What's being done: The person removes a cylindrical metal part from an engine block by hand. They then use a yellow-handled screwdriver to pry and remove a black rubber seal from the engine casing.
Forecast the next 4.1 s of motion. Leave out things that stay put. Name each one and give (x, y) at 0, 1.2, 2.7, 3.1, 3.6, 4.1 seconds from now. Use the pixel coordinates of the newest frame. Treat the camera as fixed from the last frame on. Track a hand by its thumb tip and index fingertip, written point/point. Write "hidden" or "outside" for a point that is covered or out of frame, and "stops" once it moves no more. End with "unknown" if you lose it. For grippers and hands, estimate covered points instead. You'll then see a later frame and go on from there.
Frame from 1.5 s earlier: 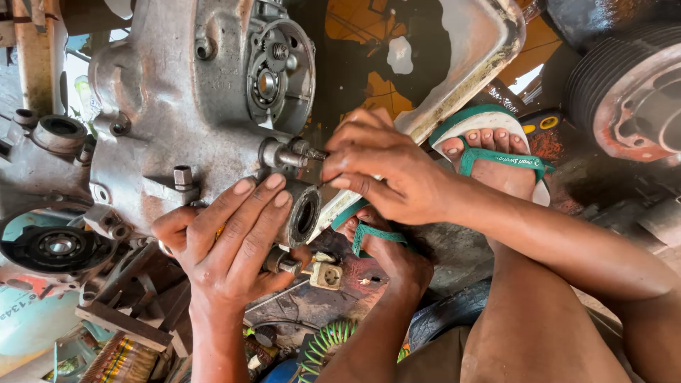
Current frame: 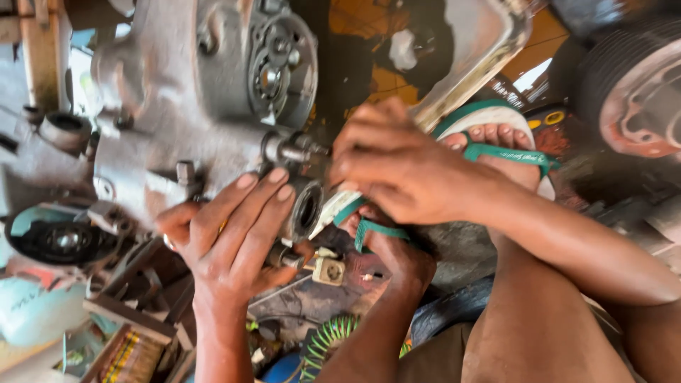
left hand: (304, 258)/(292, 194) (304, 255)/(289, 192) (300, 259)/(291, 194) (304, 252)/(290, 194) (306, 249)/(290, 193) (304, 243)/(290, 196)
right hand: (348, 175)/(338, 189) (322, 178)/(313, 184) (320, 181)/(315, 178) (321, 175)/(321, 184) (319, 182)/(315, 183) (327, 182)/(321, 178)

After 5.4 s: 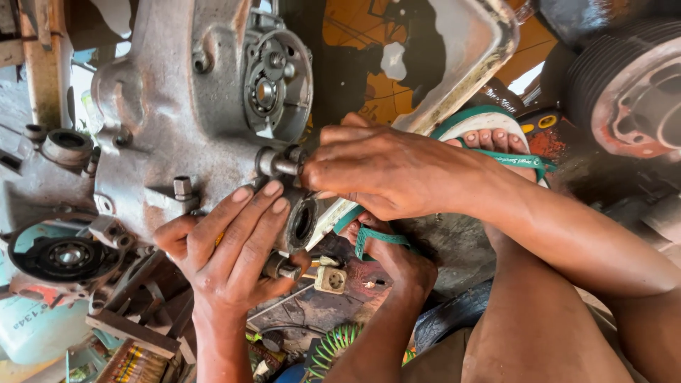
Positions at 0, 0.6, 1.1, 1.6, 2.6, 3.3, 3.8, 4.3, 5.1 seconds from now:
yellow-handled blade tool: hidden hidden hidden hidden (351, 177) (362, 170) (385, 139) (354, 190) (343, 198)
left hand: (301, 264)/(284, 206) (302, 255)/(284, 208) (299, 261)/(283, 209) (296, 274)/(279, 209) (296, 256)/(278, 206) (296, 255)/(278, 207) (294, 251)/(275, 208) (303, 259)/(282, 208) (298, 257)/(281, 208)
right hand: (329, 184)/(332, 194) (321, 188)/(327, 194) (319, 187)/(333, 193) (325, 187)/(332, 196) (321, 179)/(319, 183) (324, 194)/(303, 199) (332, 172)/(329, 179) (322, 198)/(318, 196) (315, 199)/(328, 203)

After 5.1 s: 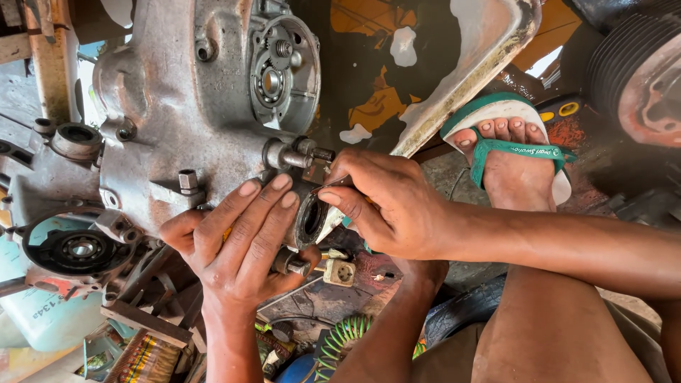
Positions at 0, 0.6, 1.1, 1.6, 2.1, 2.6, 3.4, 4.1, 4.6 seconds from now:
yellow-handled blade tool: (356, 191) (347, 182) (349, 180) (350, 180) (346, 185) (346, 185) (338, 191) (344, 183) (342, 185)
right hand: (327, 193)/(341, 197) (325, 196)/(334, 195) (328, 189)/(335, 193) (331, 192)/(335, 192) (327, 196)/(337, 198) (323, 193)/(336, 198) (328, 188)/(327, 191) (327, 194)/(337, 191) (330, 188)/(335, 188)

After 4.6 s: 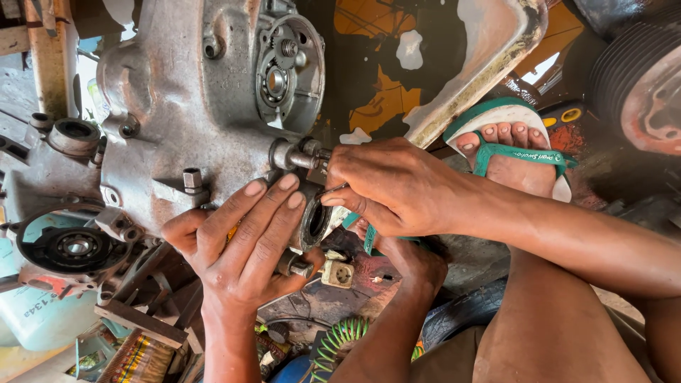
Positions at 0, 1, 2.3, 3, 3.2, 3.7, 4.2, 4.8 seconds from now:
yellow-handled blade tool: (347, 187) (375, 177) (385, 175) (376, 184) (382, 191) stops
left hand: (316, 252)/(300, 201) (308, 262)/(297, 201) (313, 250)/(302, 197) (314, 255)/(304, 196) (310, 256)/(302, 197) (305, 267)/(300, 197) (310, 270)/(297, 195) (309, 264)/(301, 198)
right hand: (335, 190)/(340, 190) (308, 232)/(331, 228) (324, 195)/(335, 198) (322, 206)/(332, 203) (322, 233)/(331, 226) (318, 242)/(327, 232) (313, 251)/(328, 239) (311, 251)/(331, 236)

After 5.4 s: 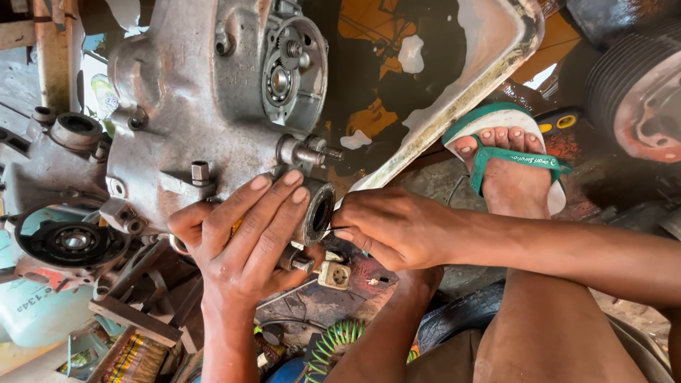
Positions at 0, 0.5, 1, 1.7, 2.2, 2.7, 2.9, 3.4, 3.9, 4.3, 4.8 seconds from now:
gray metal engine casing: (213, 115) (214, 116) (218, 116) (219, 116) (225, 118) (224, 118) (223, 118) (224, 118) (224, 119) (223, 120) (230, 122)
yellow-handled blade tool: (351, 227) (359, 225) (361, 221) (362, 220) (366, 218) (366, 219) (365, 220) (363, 221) (363, 224) (359, 233) (368, 224)
left hand: (316, 255)/(307, 193) (327, 241)/(314, 193) (328, 236)/(317, 194) (324, 263)/(322, 191) (331, 267)/(324, 193) (335, 245)/(327, 191) (332, 265)/(325, 192) (329, 271)/(328, 192) (329, 266)/(329, 193) (329, 272)/(328, 192) (338, 270)/(332, 195)
right hand: (342, 235)/(340, 229) (344, 237)/(339, 238) (345, 233)/(340, 235) (347, 235)/(346, 236) (351, 230)/(353, 231) (349, 233)/(352, 233) (349, 235)/(351, 233) (348, 235)/(350, 233) (350, 239)/(352, 232) (342, 249)/(348, 246) (353, 240)/(361, 237)

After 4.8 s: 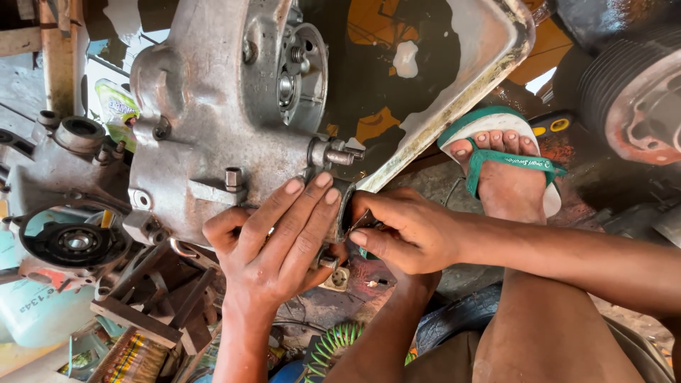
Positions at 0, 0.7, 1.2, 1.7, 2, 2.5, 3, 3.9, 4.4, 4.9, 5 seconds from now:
gray metal engine casing: (236, 121) (238, 122) (241, 124) (236, 124) (228, 124) (228, 123) (223, 121) (221, 125) (212, 119) (147, 188) (151, 199)
yellow-handled blade tool: (369, 222) (370, 222) (375, 218) (368, 224) (362, 222) (364, 218) (384, 207) (383, 221) (430, 173) (471, 169) (477, 179)
left hand: (339, 266)/(334, 193) (342, 264)/(338, 193) (346, 263)/(341, 194) (339, 263)/(336, 195) (328, 260)/(329, 194) (326, 267)/(327, 195) (327, 251)/(318, 194) (320, 260)/(316, 190) (311, 251)/(298, 195) (257, 275)/(241, 208) (259, 258)/(236, 208)
right hand: (354, 237)/(362, 235) (350, 238)/(351, 245) (356, 235)/(368, 235) (347, 243)/(359, 242) (339, 243)/(360, 252) (331, 233)/(340, 237) (336, 237)/(336, 226) (316, 259)/(331, 236) (384, 156)/(383, 127) (428, 154)/(423, 136) (433, 164)/(431, 143)

